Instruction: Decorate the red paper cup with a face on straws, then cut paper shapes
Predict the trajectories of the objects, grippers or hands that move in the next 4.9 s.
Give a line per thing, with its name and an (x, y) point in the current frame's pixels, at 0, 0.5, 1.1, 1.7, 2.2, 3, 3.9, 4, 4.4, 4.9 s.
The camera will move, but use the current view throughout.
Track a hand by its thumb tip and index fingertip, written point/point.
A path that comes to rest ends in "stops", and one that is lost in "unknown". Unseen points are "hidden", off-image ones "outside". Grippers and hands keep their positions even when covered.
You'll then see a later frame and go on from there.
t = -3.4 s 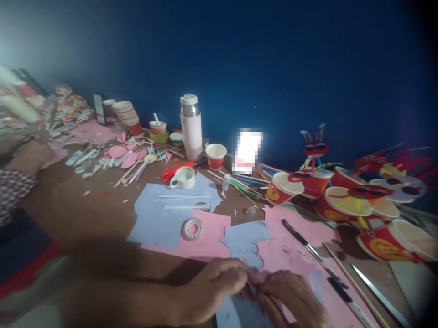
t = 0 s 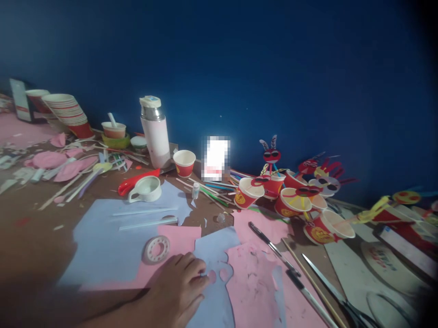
small pink paper circle: (223, 274) (223, 274) (223, 274) (221, 275) (217, 281) (210, 290) stops
left hand: (199, 293)/(208, 288) (201, 299)/(209, 285) (203, 293)/(210, 286) (202, 293)/(208, 288) (201, 298)/(204, 290) (202, 291)/(201, 300) (210, 298)/(204, 301) (210, 298)/(204, 302) unknown

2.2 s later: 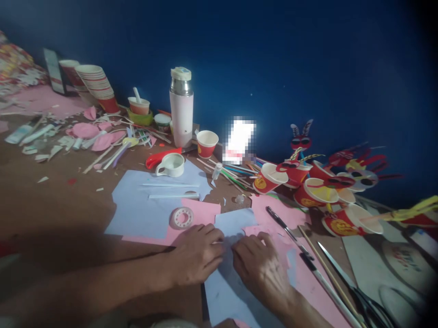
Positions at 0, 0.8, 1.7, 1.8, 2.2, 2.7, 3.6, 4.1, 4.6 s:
light blue paper sheet with cut edges: (229, 272) (229, 272) (229, 272) (229, 272) (229, 272) (229, 272) (245, 274) (244, 276) (248, 285)
small pink paper circle: (235, 248) (229, 254) (229, 254) (228, 254) (228, 254) (228, 253) (300, 247) (289, 283) (248, 267)
left hand: (221, 259)/(224, 254) (224, 253)/(223, 260) (230, 260)/(224, 262) (230, 260)/(224, 262) unknown
right hand: (238, 250)/(235, 257) (234, 256)/(233, 265) (238, 261)/(234, 256) (236, 262)/(233, 257) (234, 260)/(232, 259) (237, 259)/(235, 260) (309, 252)/(302, 255) (296, 285)/(288, 287) (257, 271)/(254, 276)

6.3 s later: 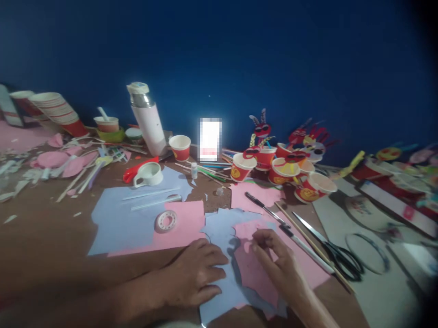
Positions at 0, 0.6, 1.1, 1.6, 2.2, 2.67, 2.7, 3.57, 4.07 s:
pink paper scrap with scalloped edges: (253, 260) (253, 260) (253, 260) (244, 263) (192, 203) (236, 246) (236, 246) (215, 202) (230, 247)
light blue paper sheet with cut edges: (230, 273) (230, 273) (225, 273) (209, 273) (183, 247) (209, 265) (209, 264) (209, 216) (206, 270)
small pink paper circle: (249, 246) (282, 282) (269, 298) (258, 315) (296, 282) (303, 286) (303, 286) (304, 287) (309, 290)
left hand: (224, 293)/(227, 281) (241, 223)/(241, 212) (240, 223)/(238, 225) (237, 244)/(230, 236) (183, 191)/(184, 187) (232, 221)/(233, 222) (232, 220)/(233, 222) (205, 191)/(203, 179) (226, 224)/(228, 220)
right hand: (255, 245)/(255, 242) (286, 281)/(281, 268) (278, 301)/(271, 292) (268, 314)/(257, 308) (305, 287)/(300, 272) (314, 292)/(307, 279) (313, 292)/(307, 279) (312, 292)/(307, 279) (319, 296)/(314, 283)

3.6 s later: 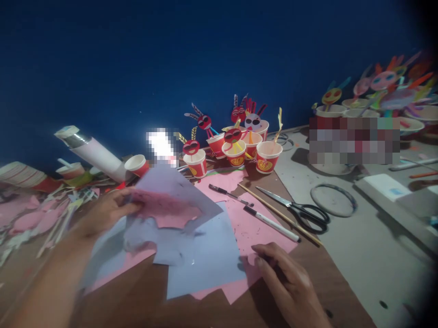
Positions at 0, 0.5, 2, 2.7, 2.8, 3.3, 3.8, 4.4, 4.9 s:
pink paper scrap with scalloped edges: (166, 209) (197, 245) (196, 248) (148, 214) (144, 211) (215, 245) (209, 228) stops
light blue paper sheet with cut edges: (168, 223) (174, 275) (172, 278) (152, 256) (150, 254) (195, 270) (195, 266) stops
light blue paper sheet with a straight edge: (209, 257) (209, 257) (226, 248) (180, 207) (176, 203) (244, 250) (242, 239) hidden hidden
small pink paper circle: (253, 260) (256, 261) (248, 265) (256, 260) (258, 261) (276, 262) (252, 259) (183, 244) (183, 243)
left hand: (145, 203)/(149, 191) (181, 225)/(187, 220) (181, 228)/(187, 222) unknown
right hand: (262, 262)/(255, 251) (266, 264)/(260, 252) (256, 269)/(249, 260) (266, 264)/(261, 252) (269, 265)/(264, 253) (283, 265)/(283, 251) (259, 262)/(258, 246) (189, 239)/(181, 230) (184, 238)/(180, 233)

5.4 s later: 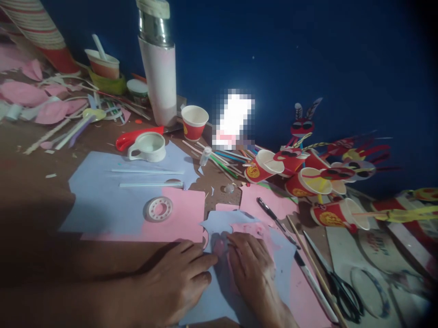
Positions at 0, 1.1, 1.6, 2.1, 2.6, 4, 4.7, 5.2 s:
small clear plastic cap: (229, 189) (229, 189) (229, 189) (229, 189) (229, 189) (228, 238) (228, 236) (230, 233)
left hand: (205, 288)/(207, 285) (205, 260)/(202, 261) unknown

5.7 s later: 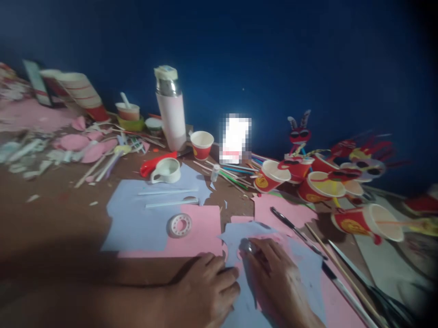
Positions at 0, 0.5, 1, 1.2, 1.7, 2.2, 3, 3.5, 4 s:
pink paper scrap with scalloped edges: (274, 269) (274, 269) (274, 269) (274, 269) (274, 269) (276, 282) (330, 318) outside outside
light blue paper sheet with cut edges: (245, 296) (245, 296) (245, 296) (245, 296) (245, 296) (245, 296) (258, 294) (260, 297) (260, 299)
small clear plastic cap: (248, 246) (254, 229) (227, 206) (230, 200) stops
left hand: (235, 309)/(234, 291) (234, 311)/(229, 291) (236, 305)/(242, 286) (238, 300)/(244, 285) (236, 290)/(244, 288) (231, 291)/(243, 289) (261, 232)/(263, 225) (273, 243)/(274, 250) (319, 271)/(315, 266)
right hand: (249, 252)/(247, 241) (255, 238)/(252, 228) (239, 214)/(236, 206) (272, 245)/(265, 236) (308, 289)/(302, 273) (294, 262)/(292, 256) (363, 305)/(355, 303) outside outside

